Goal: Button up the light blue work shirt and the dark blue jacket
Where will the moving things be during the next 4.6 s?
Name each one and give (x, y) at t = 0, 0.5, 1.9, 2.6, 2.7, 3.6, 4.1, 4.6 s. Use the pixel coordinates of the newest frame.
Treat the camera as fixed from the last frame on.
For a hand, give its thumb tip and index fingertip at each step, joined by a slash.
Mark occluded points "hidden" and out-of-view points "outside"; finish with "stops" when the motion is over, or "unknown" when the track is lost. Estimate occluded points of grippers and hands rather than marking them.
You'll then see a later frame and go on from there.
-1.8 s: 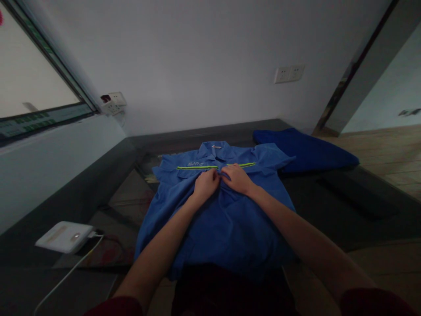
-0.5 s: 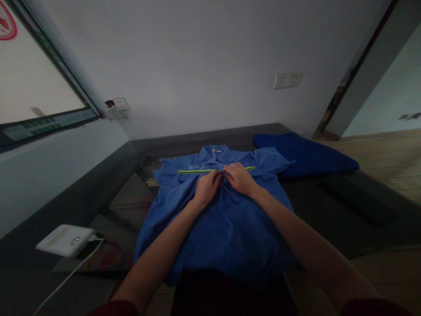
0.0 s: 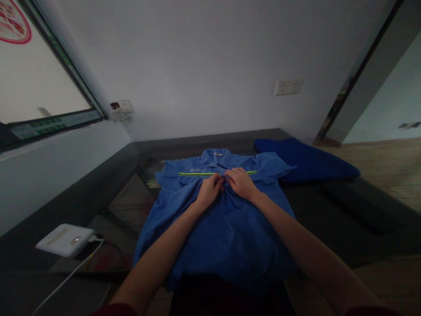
left hand: (223, 180)/(223, 185) (221, 180)/(220, 185) (220, 199)/(219, 199) (220, 188)/(219, 193) stops
right hand: (226, 177)/(224, 179) (224, 180)/(222, 180) (224, 197)/(224, 197) (222, 186)/(224, 187) (222, 186)/(224, 187) (223, 189)/(225, 191) (225, 185)/(226, 187) (224, 183)/(223, 184)

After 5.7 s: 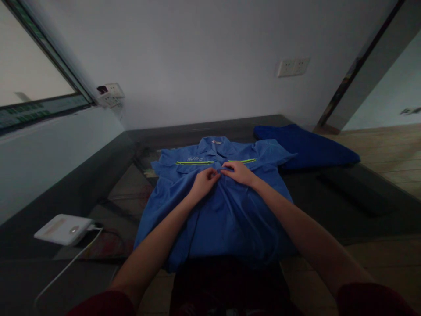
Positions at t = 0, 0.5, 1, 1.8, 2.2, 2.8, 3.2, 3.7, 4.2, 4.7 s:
right hand: (221, 172)/(221, 173) (220, 170)/(221, 173) (221, 171)/(222, 173) (220, 170)/(220, 172) (218, 174)/(218, 175) (232, 157)/(233, 162) (241, 151)/(243, 155) (226, 165)/(220, 161) (221, 176)/(225, 177) (220, 173)/(221, 174)

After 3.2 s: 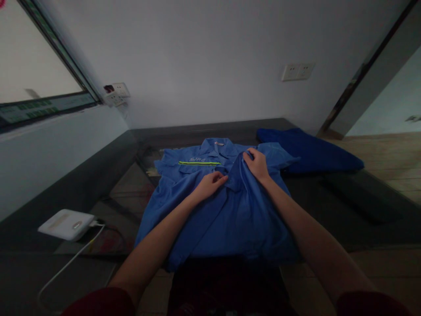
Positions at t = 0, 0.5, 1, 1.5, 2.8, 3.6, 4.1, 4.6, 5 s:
left hand: (227, 178)/(224, 182) (221, 177)/(221, 179) (219, 174)/(220, 176) (221, 174)/(218, 182) (221, 171)/(218, 178) (222, 176)/(219, 180) (221, 174)/(220, 178) (219, 176)/(218, 179) (221, 175)/(221, 171)
right hand: (245, 153)/(246, 157) (229, 167)/(223, 162) (224, 177)/(227, 179) (223, 174)/(223, 175) (223, 172)/(226, 174) (225, 174)/(230, 177) (222, 171)/(227, 176) (220, 175)/(223, 179) (230, 163)/(237, 168)

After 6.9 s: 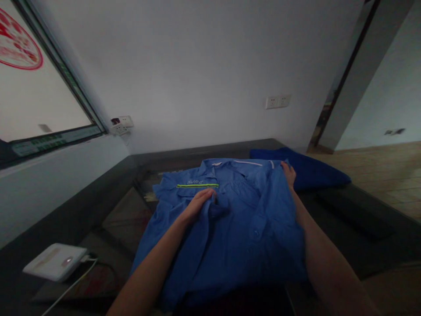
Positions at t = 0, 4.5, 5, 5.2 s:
light blue work shirt: (222, 228) (125, 195) (123, 197) (122, 198)
dark blue jacket with reflective stripes: (307, 170) (300, 167) (296, 168) (277, 165)
left hand: (213, 190)/(214, 200) (164, 194)/(171, 186) unknown
right hand: (282, 162)/(274, 166) (267, 176)/(273, 173) (265, 169)/(266, 170) (241, 169)/(243, 170)

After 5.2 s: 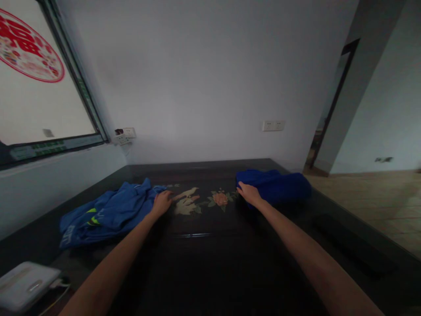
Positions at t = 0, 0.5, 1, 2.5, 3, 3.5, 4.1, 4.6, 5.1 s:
dark blue jacket with reflective stripes: (274, 187) (211, 222) (218, 231) (224, 238) (227, 210) (219, 272) (228, 267) (228, 261) (234, 265)
left hand: (177, 200)/(177, 196) (191, 193)/(190, 191) (211, 220)/(218, 214) unknown
right hand: (238, 188)/(240, 189) outside/(178, 292) (238, 206)/(235, 200) (249, 207)/(247, 207) (292, 177)/(291, 178) (292, 279)/(299, 281) (251, 224)/(257, 223) (287, 200)/(288, 200) (277, 205)/(278, 196)

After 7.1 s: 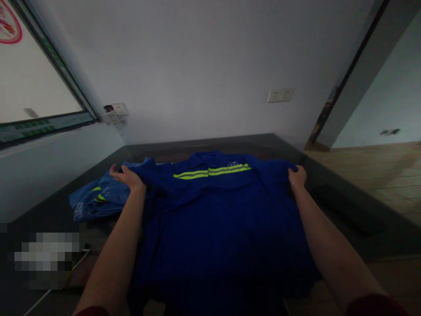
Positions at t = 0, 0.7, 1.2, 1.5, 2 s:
dark blue jacket with reflective stripes: (222, 226) (224, 227) (224, 229) (224, 229) (226, 234)
left hand: (146, 160)/(145, 154) (206, 194)/(209, 185) (207, 199)/(211, 191) (206, 197)/(212, 192) (207, 196)/(211, 197)
right hand: (290, 164)/(289, 165) (230, 195)/(226, 186) (235, 193)/(229, 189) (237, 190)/(232, 189) (241, 199)/(236, 199)

